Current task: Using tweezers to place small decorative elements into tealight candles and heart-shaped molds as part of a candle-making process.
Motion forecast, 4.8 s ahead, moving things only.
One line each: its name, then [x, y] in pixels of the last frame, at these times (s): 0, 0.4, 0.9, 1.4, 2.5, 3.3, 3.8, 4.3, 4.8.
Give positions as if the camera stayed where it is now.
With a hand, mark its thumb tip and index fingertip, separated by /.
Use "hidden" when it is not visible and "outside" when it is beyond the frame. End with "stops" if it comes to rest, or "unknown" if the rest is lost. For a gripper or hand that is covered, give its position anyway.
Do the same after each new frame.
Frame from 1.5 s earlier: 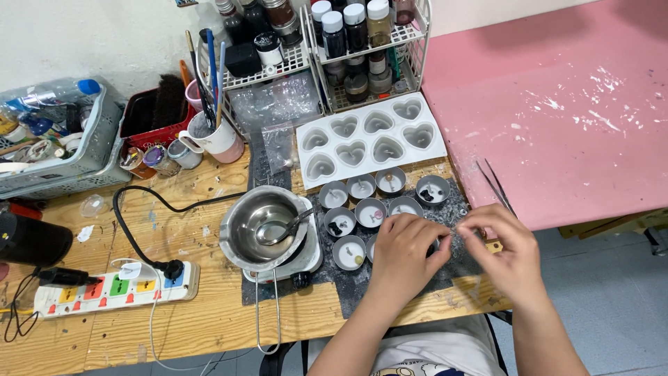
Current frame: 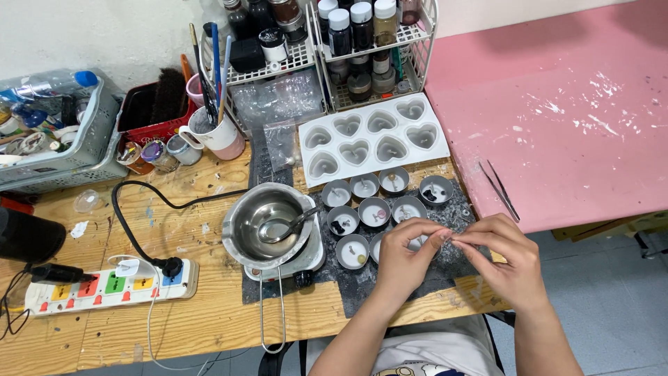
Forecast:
small metal wick tab: [448, 236] [455, 238] [468, 236] [469, 215] hidden hidden hidden hidden hidden
left hand: [446, 234]/[447, 230] [428, 228]/[433, 233] [456, 252]/[455, 229] [436, 240]/[437, 221] [431, 238]/[432, 221] [443, 240]/[444, 222] [448, 247]/[449, 233] [440, 243]/[437, 219] [438, 242]/[439, 222]
right hand: [457, 247]/[457, 235] [464, 244]/[465, 235] [478, 247]/[478, 233] [477, 219]/[478, 213] [460, 224]/[461, 213] [466, 230]/[465, 220] [469, 246]/[475, 232] [487, 226]/[498, 219] [480, 223]/[487, 219]

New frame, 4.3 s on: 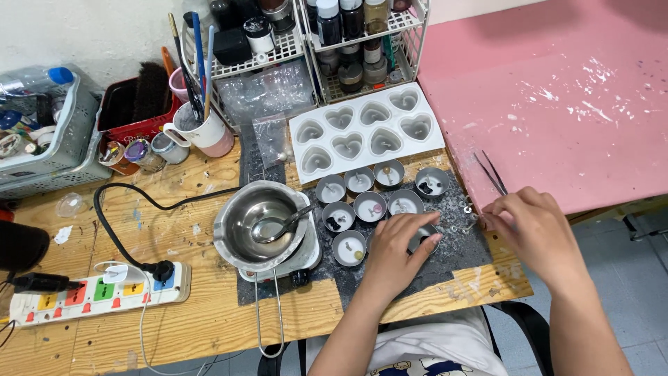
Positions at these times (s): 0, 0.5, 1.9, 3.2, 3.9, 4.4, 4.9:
left hand: [440, 240]/[437, 216] [438, 239]/[438, 219] [445, 247]/[449, 227] [432, 241]/[441, 231] [432, 241]/[441, 230] [451, 249]/[450, 226] [439, 245]/[439, 225]
right hand: [486, 221]/[498, 213] [479, 218]/[487, 213] [464, 247]/[479, 248] [476, 194]/[479, 188] [481, 240]/[480, 226] [467, 245]/[483, 239] [441, 246]/[459, 241]

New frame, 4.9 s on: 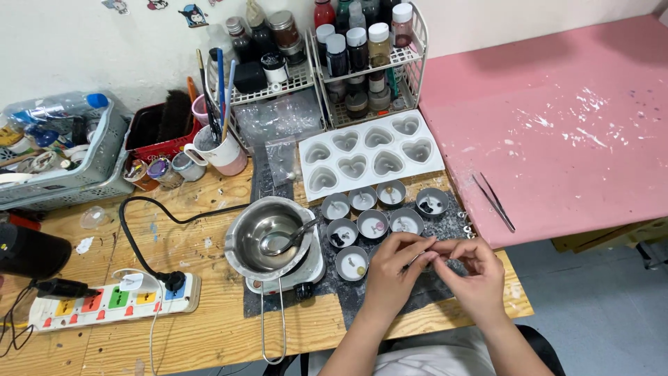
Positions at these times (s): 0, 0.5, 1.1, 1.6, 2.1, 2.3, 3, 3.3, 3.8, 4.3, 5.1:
tealight cup with large black stone: [423, 255] [423, 255] [423, 255] [423, 255] [423, 255] [423, 255] [423, 255] [423, 255] [423, 254] [440, 249] [444, 243]
left hand: [433, 256]/[433, 238] [421, 253]/[422, 247] [437, 266]/[434, 256] [452, 270]/[445, 242] [443, 265]/[442, 248] [441, 261]/[442, 247] [415, 264]/[419, 253] [406, 309]/[408, 302] [410, 311]/[403, 276] [416, 308]/[404, 272] [414, 309]/[403, 279]
right hand: [438, 260]/[455, 255] [436, 261]/[456, 257] [456, 264]/[480, 260] [505, 246]/[529, 245] [486, 245]/[498, 241] [485, 245]/[492, 239] [482, 245]/[495, 236] [425, 279]/[440, 242] [420, 270]/[435, 236] [435, 266]/[454, 235] [388, 286]/[398, 240]

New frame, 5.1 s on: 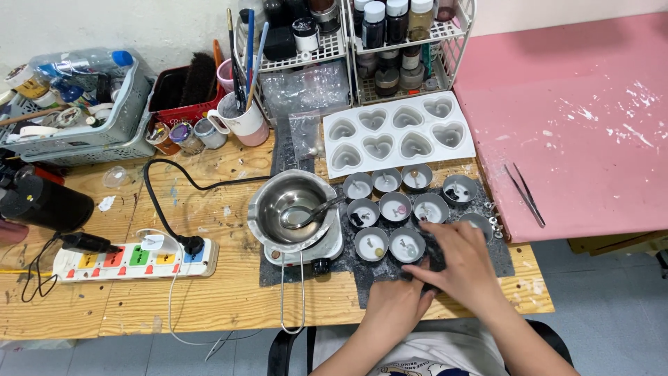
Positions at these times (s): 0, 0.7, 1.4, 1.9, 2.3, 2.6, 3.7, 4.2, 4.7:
tealight cup with pale green stone: [406, 245] [422, 246] hidden hidden hidden [429, 249] stops
tealight cup with yellow stone: [372, 244] [372, 244] [376, 243] [383, 236] [377, 255] stops
left hand: [432, 295]/[422, 264] [421, 307]/[405, 271] [408, 301]/[389, 285] [408, 301]/[388, 271] [408, 306]/[396, 276] [417, 292]/[401, 258] [419, 299]/[395, 261] [419, 299]/[396, 263] [418, 311]/[402, 270]
right hand: [409, 269]/[425, 223] [423, 268]/[433, 227] [370, 269]/[377, 227] [379, 254]/[391, 221] [394, 255]/[405, 218] [402, 213]/[412, 180] [420, 172]/[430, 152] [431, 165]/[431, 156] [453, 143]/[456, 139]

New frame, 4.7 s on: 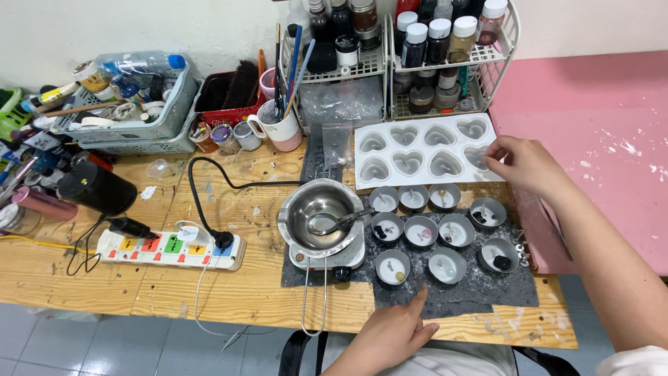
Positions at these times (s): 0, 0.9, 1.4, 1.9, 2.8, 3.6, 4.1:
left hand: [435, 330]/[422, 287] [344, 143]/[342, 141] [361, 158]/[360, 165] [364, 151]/[360, 155] [353, 153]/[351, 151] [439, 345]/[436, 308] [420, 295]/[406, 260]
right hand: [485, 164]/[489, 160] [506, 147]/[508, 142] [506, 146]/[503, 148] [506, 136]/[506, 140] [513, 156]/[513, 146] [469, 291]/[480, 270] [447, 290]/[467, 272]

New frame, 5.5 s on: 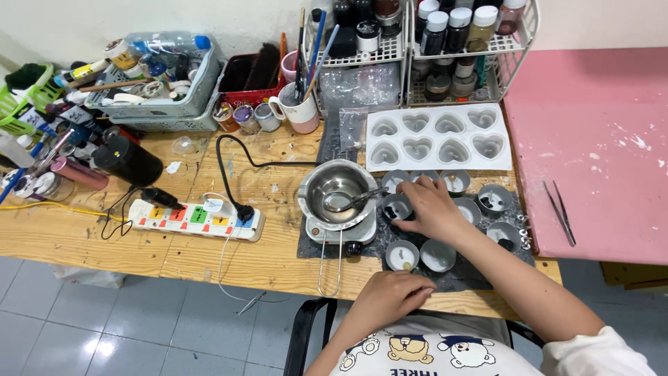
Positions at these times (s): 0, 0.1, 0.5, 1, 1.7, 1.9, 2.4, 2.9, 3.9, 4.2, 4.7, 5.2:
tealight cup with black chips: [396, 209] [394, 213] [399, 222] stops
tealight cup with dark red stone: [466, 212] [466, 212] [466, 212] [465, 213] [463, 213] [467, 214] [466, 213] [469, 208] [471, 233] stops
left hand: [430, 294]/[431, 289] [424, 293]/[424, 287] [415, 284]/[412, 264] [411, 278]/[390, 239] [439, 302]/[443, 279] [445, 308]/[450, 289] [494, 297]/[491, 277] [476, 276]/[463, 260] [459, 272]/[455, 250] [464, 270]/[461, 244] [486, 245]/[469, 219] [467, 261]/[468, 235]
right hand: [397, 225]/[401, 192] [401, 228]/[401, 195] [412, 240]/[402, 208] [435, 235]/[420, 192] [463, 236]/[451, 196] [469, 238]/[457, 197] [466, 235]/[458, 201] [470, 229]/[460, 196] [482, 222]/[482, 193] [488, 214]/[499, 182] [486, 221]/[498, 187] [450, 194]/[468, 167]

